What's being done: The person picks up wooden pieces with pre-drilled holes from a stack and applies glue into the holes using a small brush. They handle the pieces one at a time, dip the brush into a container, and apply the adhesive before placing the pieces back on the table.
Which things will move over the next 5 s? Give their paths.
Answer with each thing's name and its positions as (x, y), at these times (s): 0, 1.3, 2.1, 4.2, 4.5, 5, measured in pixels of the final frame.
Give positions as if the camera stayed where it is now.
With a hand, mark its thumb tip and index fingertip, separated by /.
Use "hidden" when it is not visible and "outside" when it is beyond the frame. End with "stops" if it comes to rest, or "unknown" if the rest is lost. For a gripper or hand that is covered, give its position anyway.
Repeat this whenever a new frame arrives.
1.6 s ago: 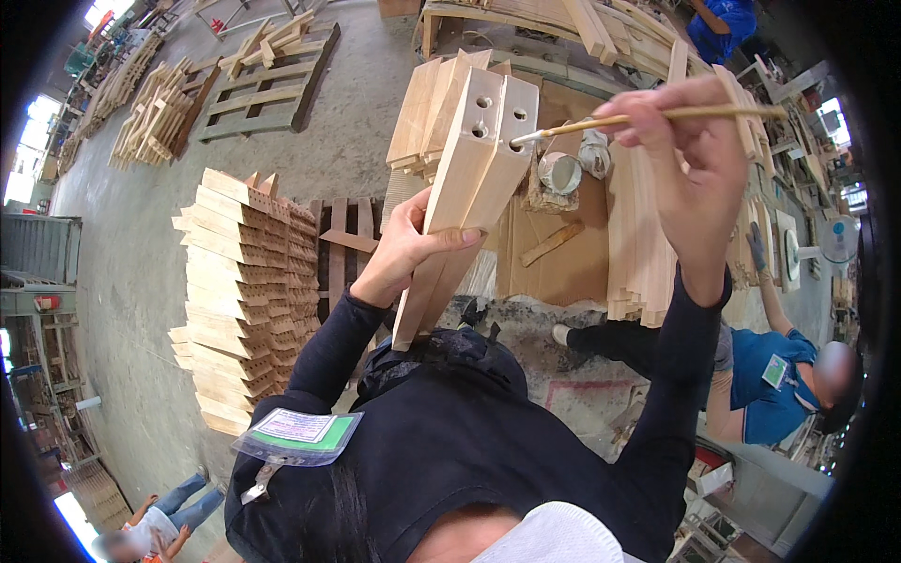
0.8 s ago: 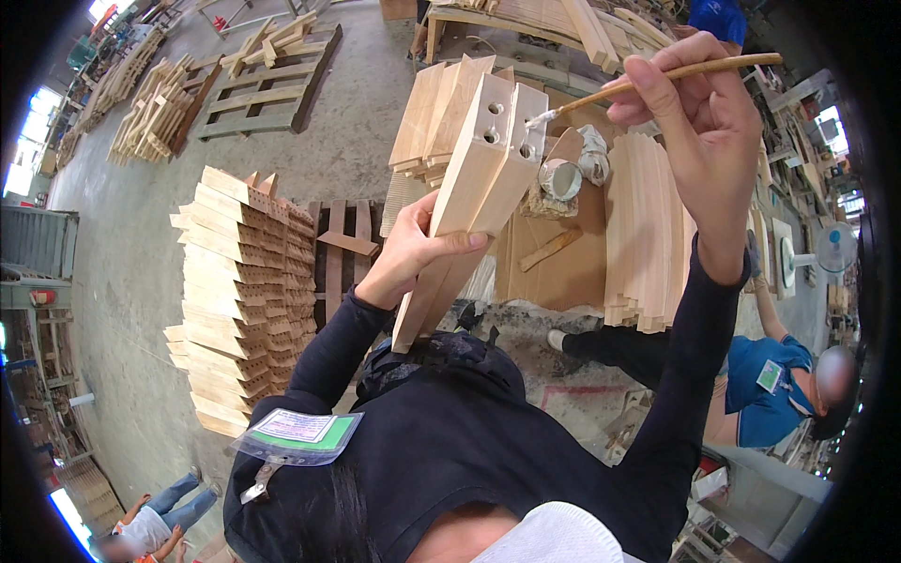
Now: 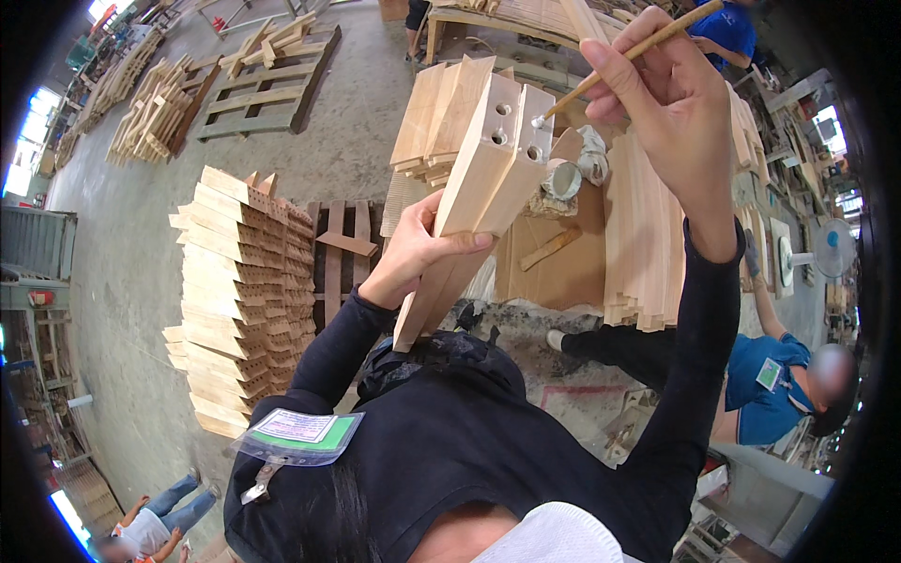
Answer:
pair of drilled wooden pieces: (472, 201) (449, 204) (431, 204) (406, 139) (487, 55) (568, 5)
thin wooden glue brush: (633, 53) (628, 96) (612, 147) (542, 226) (593, 156) (616, 37)
left hand: (484, 242)/(480, 197) (457, 248)/(462, 202) (426, 263)/(444, 215) (377, 70)/(403, 79) (472, 12)/(482, 22) (410, 153)/(424, 154)
right hand: (594, 44)/(614, 55) (637, 71)/(642, 80) (631, 156)/(630, 152) (511, 221)/(507, 202) (527, 172)/(571, 127) (581, 40)/(598, 36)

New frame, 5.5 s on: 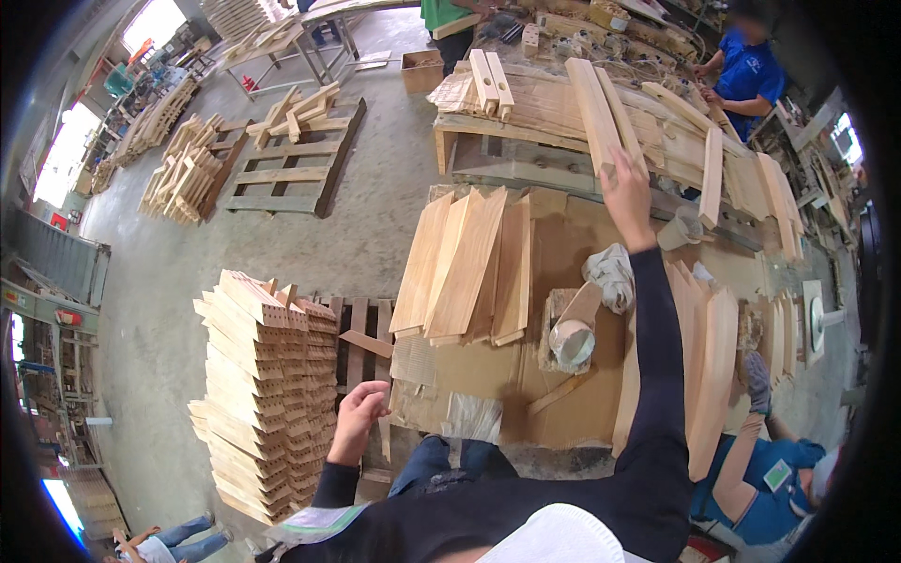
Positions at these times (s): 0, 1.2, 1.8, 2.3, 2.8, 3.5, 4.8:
pair of drilled wooden pieces: (466, 263) (466, 263) (472, 247) (481, 281) (549, 419) (530, 430) (409, 450)
thin wooden glue brush: hidden (579, 423) (621, 421) (632, 414) (584, 405) hidden (477, 369)
left hand: (380, 394)/(387, 386) (347, 429)/(347, 430) (448, 270)/(421, 248) (475, 295)/(461, 271) (517, 439)/(520, 391) (494, 402)/(498, 355) (422, 466)/(430, 390)
right hand: (611, 171)/(618, 147) (528, 423)/(540, 405) (576, 433)/(586, 414) (590, 416)/(602, 396) (553, 406)/(574, 371) (542, 410)/(547, 373) (407, 452)/(431, 398)

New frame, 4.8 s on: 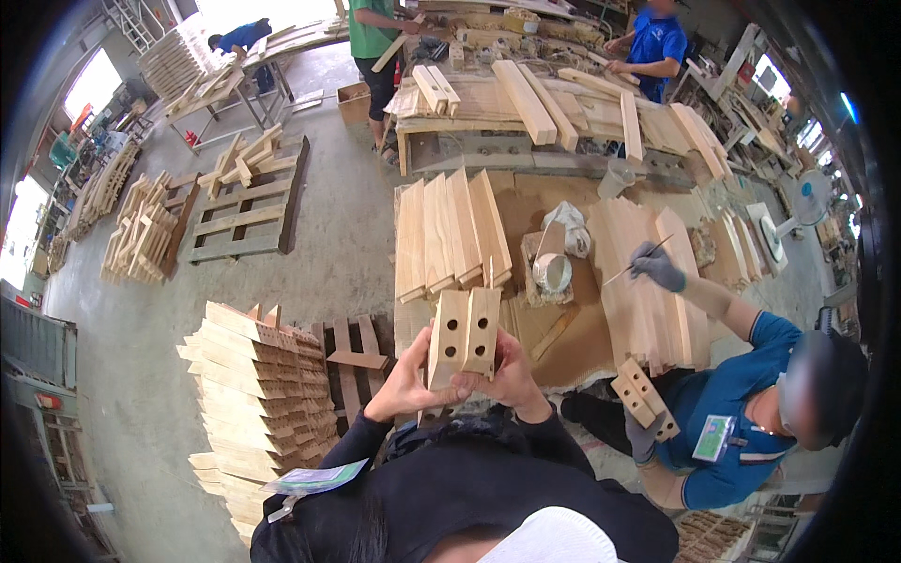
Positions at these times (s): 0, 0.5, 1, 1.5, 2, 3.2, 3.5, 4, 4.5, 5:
pair of drilled wooden pieces: (463, 345) (444, 355) (454, 390) (480, 431) (485, 447) (487, 313) (518, 304) (538, 305) (526, 318) (503, 331)
thin wooden glue brush: (491, 279) (491, 302) (490, 337) (500, 354) (507, 361) (608, 316) (598, 290) (585, 291) (582, 293) (600, 271)
left hand: (466, 395)/(452, 324) (450, 408)/(457, 339) (460, 421)/(465, 366) (477, 437)/(472, 380) (478, 444)/(474, 396) (485, 362)/(474, 325) (494, 360)/(487, 326) (502, 360)/(491, 330) (495, 363)/(481, 330) (500, 362)/(480, 327)
right hand: (451, 378)/(458, 322) (440, 388)/(453, 337) (441, 418)/(452, 360) (453, 435)/(463, 374) (456, 447)/(465, 381) (614, 314)/(608, 305) (594, 285)/(592, 285) (578, 283)/(575, 288) (591, 294)/(587, 292) (615, 276)/(609, 276)

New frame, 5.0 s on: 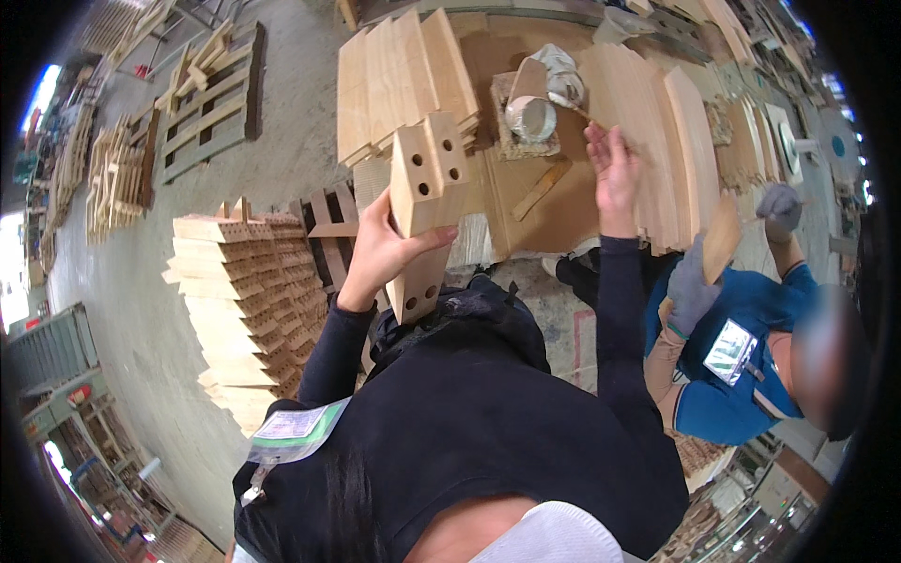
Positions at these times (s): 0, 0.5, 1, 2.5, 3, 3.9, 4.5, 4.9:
pair of drilled wooden pieces: (425, 204) (425, 213) (423, 212) (432, 216) (432, 218) (431, 213) (434, 211) (428, 224)
thin wooden glue brush: (591, 122) (570, 157) (555, 149) (549, 115) (543, 151) (516, 158) (506, 124) (494, 145)
right hand: (611, 130)/(604, 129) (557, 149)/(565, 143) (538, 144)/(542, 137) (528, 109)/(535, 102) (538, 144)/(543, 134) (496, 158)/(502, 150) (465, 128)/(481, 128) (463, 146)/(474, 145)

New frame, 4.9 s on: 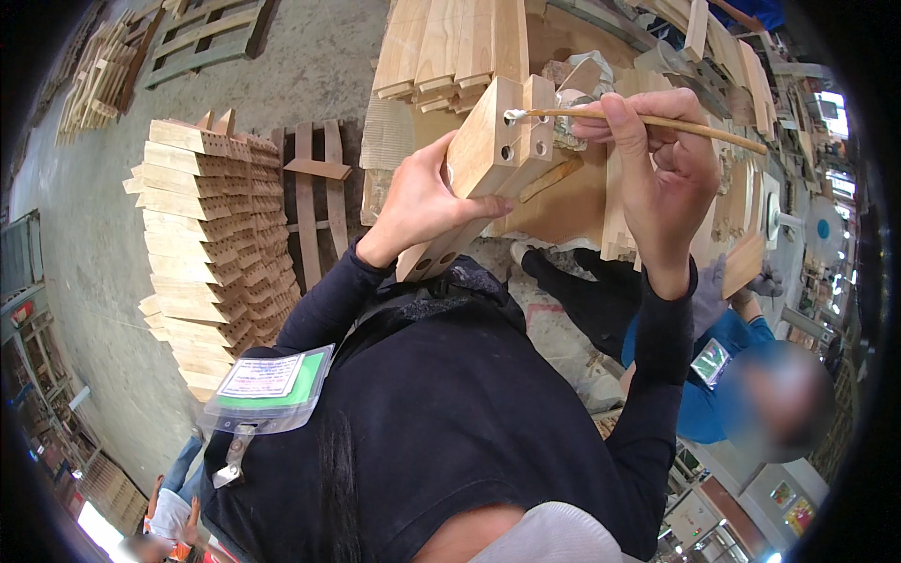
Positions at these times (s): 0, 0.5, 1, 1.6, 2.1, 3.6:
pair of drilled wooden pieces: (480, 172) (461, 186) (461, 206) (468, 200) (477, 198) (497, 176)
thin wooden glue brush: (638, 120) (640, 174) (614, 201) (648, 195) (641, 175) (699, 167)
left hand: (508, 207)/(484, 142) (490, 218)/(470, 149) (489, 236)/(471, 164) (495, 232)/(474, 160) (501, 233)/(480, 160) (511, 218)/(498, 147)
right hand: (609, 107)/(615, 111) (631, 163)/(635, 159) (569, 191)/(581, 192) (625, 181)/(635, 182) (607, 152)/(618, 159) (700, 164)/(697, 151)

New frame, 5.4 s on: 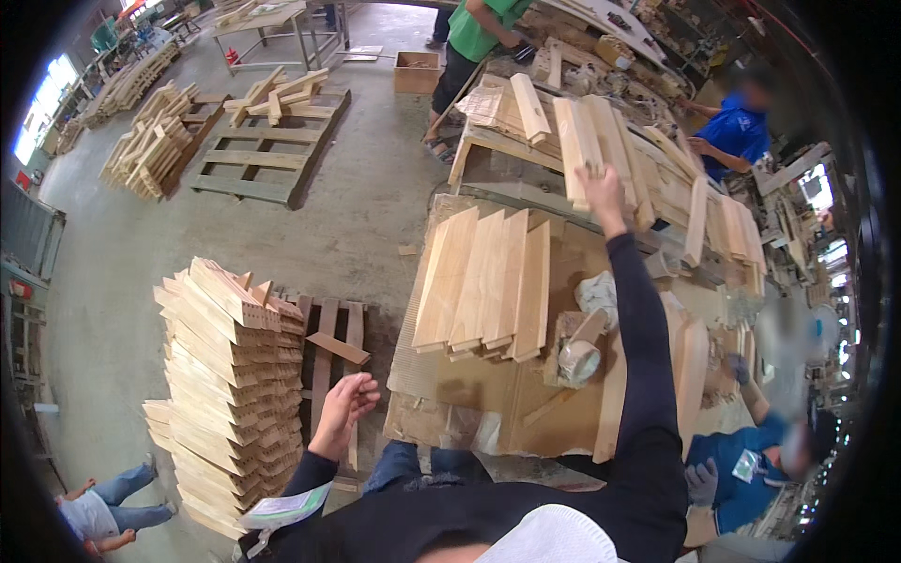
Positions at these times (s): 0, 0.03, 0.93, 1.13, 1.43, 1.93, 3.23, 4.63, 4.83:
pair of drilled wooden pieces: (579, 151) (577, 143) (626, 197) hidden hidden hidden hidden hidden hidden
thin wooden glue brush: hidden hidden (622, 331) (626, 409) (624, 421) (628, 405) (634, 450) (550, 462) (540, 471)
glue cup with wooden handle: (579, 360) (579, 360) (579, 360) (579, 360) (579, 360) (579, 360) (557, 379) (481, 381) (480, 380)
left hand: (361, 377)/(372, 377) (355, 382)/(365, 381) outside outside outside outside (580, 339)/(583, 344) (479, 310)/(491, 311) (471, 309)/(487, 314)
right hand: (575, 177)/(598, 173) (572, 160)/(595, 157) (585, 328)/(602, 303) (600, 395)/(615, 376) (609, 406)/(620, 386) (642, 402)/(625, 383) (628, 445)/(627, 436) (529, 452)/(528, 446) (520, 455)/(514, 452)

